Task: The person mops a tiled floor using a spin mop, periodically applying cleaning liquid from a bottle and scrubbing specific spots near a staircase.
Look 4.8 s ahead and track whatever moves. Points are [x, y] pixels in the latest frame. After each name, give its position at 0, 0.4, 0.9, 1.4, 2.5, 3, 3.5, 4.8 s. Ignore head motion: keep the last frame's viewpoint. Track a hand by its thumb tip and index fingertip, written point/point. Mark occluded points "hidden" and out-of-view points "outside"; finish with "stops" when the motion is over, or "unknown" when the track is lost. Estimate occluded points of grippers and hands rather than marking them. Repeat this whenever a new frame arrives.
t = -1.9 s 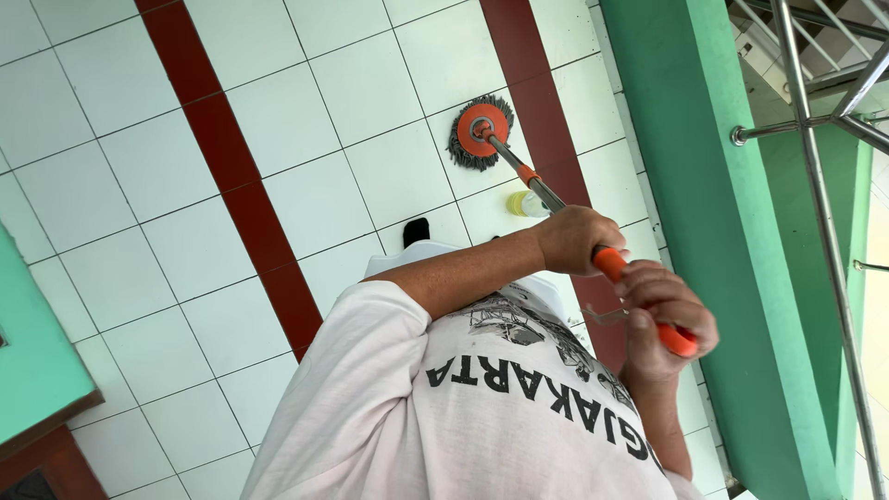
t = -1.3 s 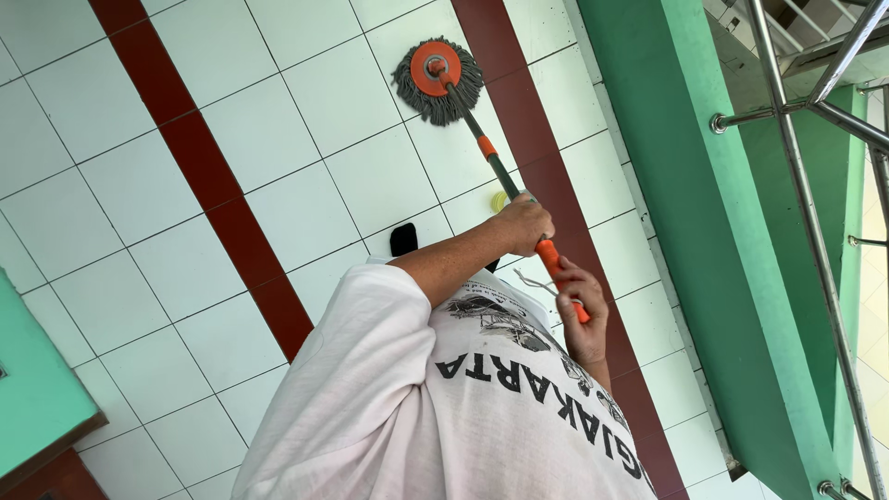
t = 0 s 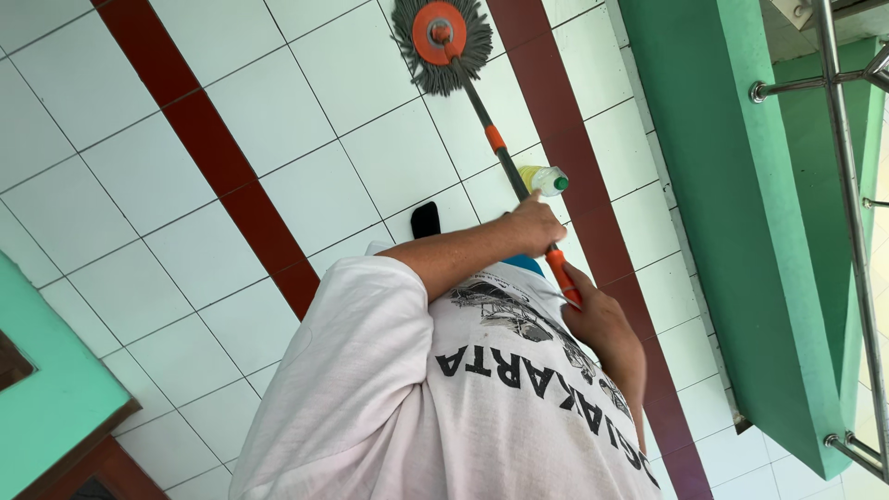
orange and grey spin mop: [495, 137] [468, 130] [474, 214] [483, 258] [393, 157] [338, 88] [333, 70] [327, 27]
left hand: [540, 249]/[544, 245] [519, 235]/[524, 229] [530, 305]/[528, 299] [550, 345]/[545, 337] [475, 253]/[474, 244] [420, 189]/[426, 180] [417, 181]/[432, 174] [413, 170]/[407, 158]
right hand: [566, 310]/[570, 264] [535, 285]/[540, 252] [554, 365]/[557, 328] [571, 407]/[579, 368] [490, 303]/[495, 267] [429, 235]/[436, 202] [420, 219]/[427, 187] [376, 178]/[381, 158]

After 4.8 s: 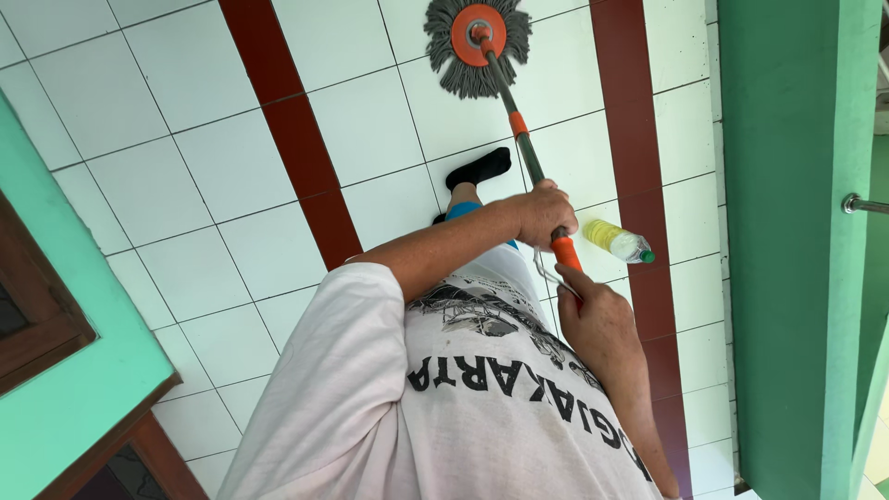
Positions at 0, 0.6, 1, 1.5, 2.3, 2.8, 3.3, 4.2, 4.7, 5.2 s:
orange and grey spin mop: [517, 124] [533, 13] outside outside outside outside outside [499, 74] [504, 77] [516, 120]
left hand: [552, 253]/[552, 244] [569, 167]/[573, 155] [594, 134]/[592, 120] [578, 73]/[570, 65] [555, 53]/[552, 42] [541, 61]/[536, 48] [514, 70]/[509, 68] [456, 209]/[448, 209] [456, 207]/[450, 205] [463, 249]/[457, 247]
right hand: [562, 289]/[560, 266] [603, 178]/[604, 146] [641, 126]/[639, 101] [619, 57]/[617, 32] [578, 12]/[587, 2] [549, 19]/[568, 9] [505, 83]/[532, 62] [431, 234]/[460, 217] [431, 237]/[459, 218] [446, 284]/[468, 269]

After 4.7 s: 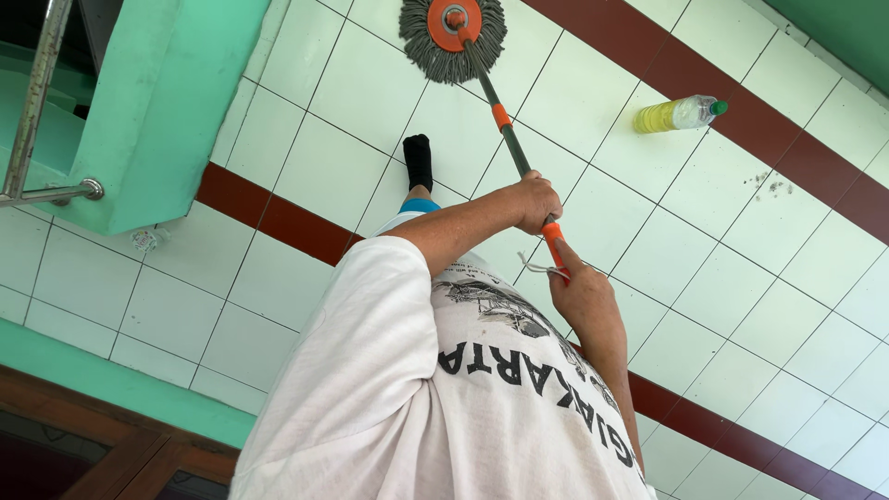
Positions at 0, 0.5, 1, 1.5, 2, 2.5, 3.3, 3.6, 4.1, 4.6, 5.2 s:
orange and grey spin mop: [501, 117] [538, 137] [539, 79] outside outside outside outside outside outside outside [440, 48]
left hand: [544, 228]/[540, 232] [581, 255]/[576, 259] [561, 209]/[559, 214] [540, 142]/[538, 146] [535, 88]/[535, 91] [562, 25]/[560, 32] outside outside outside outside [403, 181]/[422, 179]
right hand: [560, 276]/[564, 242] [606, 302]/[608, 275] [584, 244]/[592, 221] [543, 155]/[560, 128] [537, 96]/[550, 73] [591, 27]/[597, 0] outside outside outside outside [367, 206]/[397, 193]

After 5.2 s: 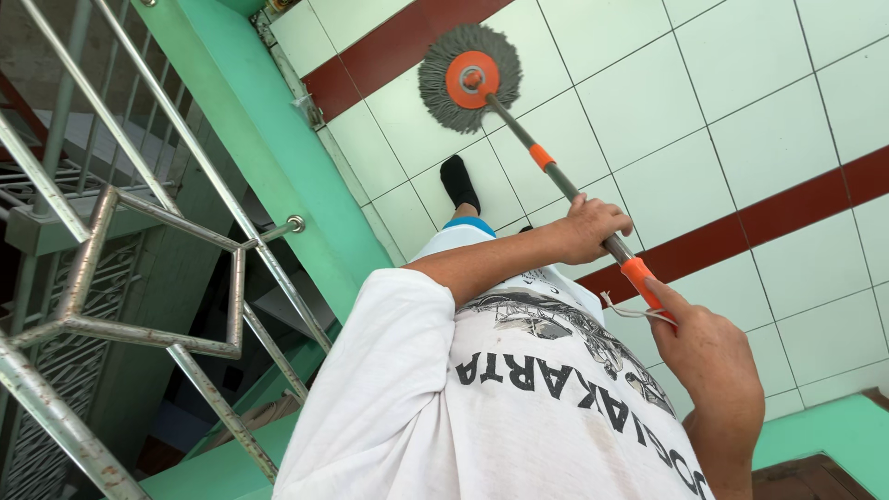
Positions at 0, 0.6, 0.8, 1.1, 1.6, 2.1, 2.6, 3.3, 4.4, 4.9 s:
orange and grey spin mop: [540, 156] [557, 151] [541, 103] [520, 36] outside outside outside outside outside [465, 7]
left hand: [611, 250]/[621, 234] [601, 236]/[609, 228] [587, 197]/[598, 192] [564, 151]/[570, 146] [518, 74]/[528, 69] [510, 58]/[518, 53] [500, 76]/[507, 73] [483, 80]/[491, 76] [473, 76]/[487, 59] [525, 111]/[508, 112]
right hand: [650, 315]/[649, 280] [629, 307]/[635, 279] [610, 255]/[612, 228] [570, 199]/[583, 170] [515, 101]/[530, 72] [499, 75]/[512, 46] [504, 113]/[515, 83] [496, 111]/[500, 77] [507, 99]/[515, 69] [562, 145]/[557, 158]

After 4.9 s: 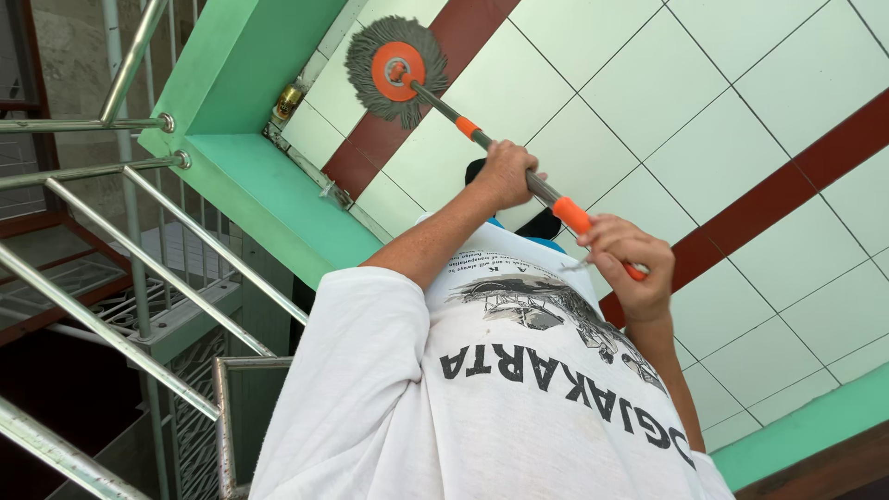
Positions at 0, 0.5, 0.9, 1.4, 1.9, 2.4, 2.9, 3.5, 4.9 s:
orange and grey spin mop: [467, 126] [543, 74] [531, 90] [512, 69] [503, 27] outside outside outside outside
left hand: [545, 178]/[529, 182] [590, 149]/[582, 154] [561, 176]/[560, 175] [546, 157]/[542, 149] [559, 121]/[538, 127] [565, 55]/[546, 62] outside outside outside/[537, 8]
right hand: [600, 255]/[598, 266] [610, 243]/[622, 264] [562, 264]/[586, 272] [520, 224]/[532, 245] [518, 176]/[526, 199] [519, 83]/[528, 102] outside outside [535, 17]/[543, 22]

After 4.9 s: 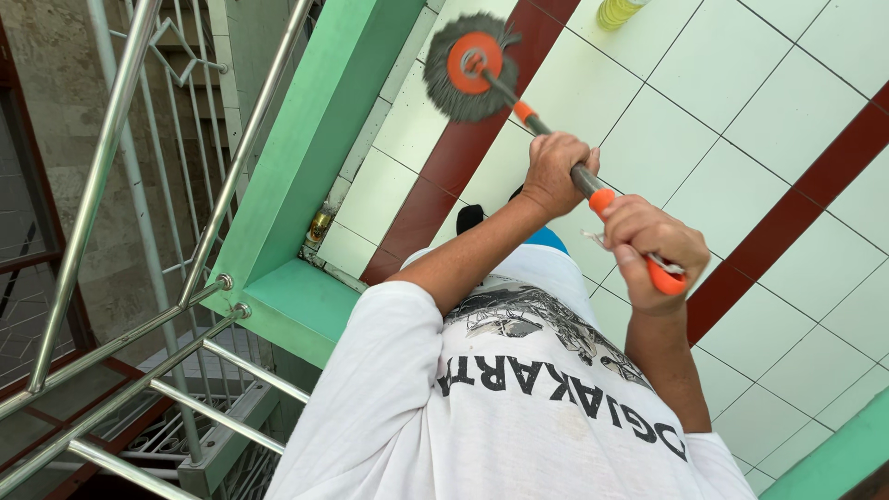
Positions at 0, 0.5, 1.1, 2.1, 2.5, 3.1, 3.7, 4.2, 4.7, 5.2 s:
orange and grey spin mop: [524, 111] [548, 150] [518, 138] [695, 213] [691, 246] [624, 287] [544, 320] [511, 345] [555, 376] [598, 348]
left hand: [597, 155]/[581, 171] [619, 194]/[599, 205] [592, 182]/[577, 195] [743, 256]/[733, 266] [737, 289]/[731, 294] [680, 318]/[672, 325] [602, 324]/[597, 339] [572, 332]/[565, 343] [605, 354]/[592, 368] [636, 341]/[621, 350]
right hand: [629, 245]/[643, 256] [663, 279]/[673, 291] [639, 261]/[648, 270] [847, 365]/[862, 374] [862, 396]/[874, 405] [768, 436]/[778, 446] [674, 440]/[681, 454] [640, 440]/[648, 452] [670, 476]/[687, 491] [723, 467]/[731, 480]

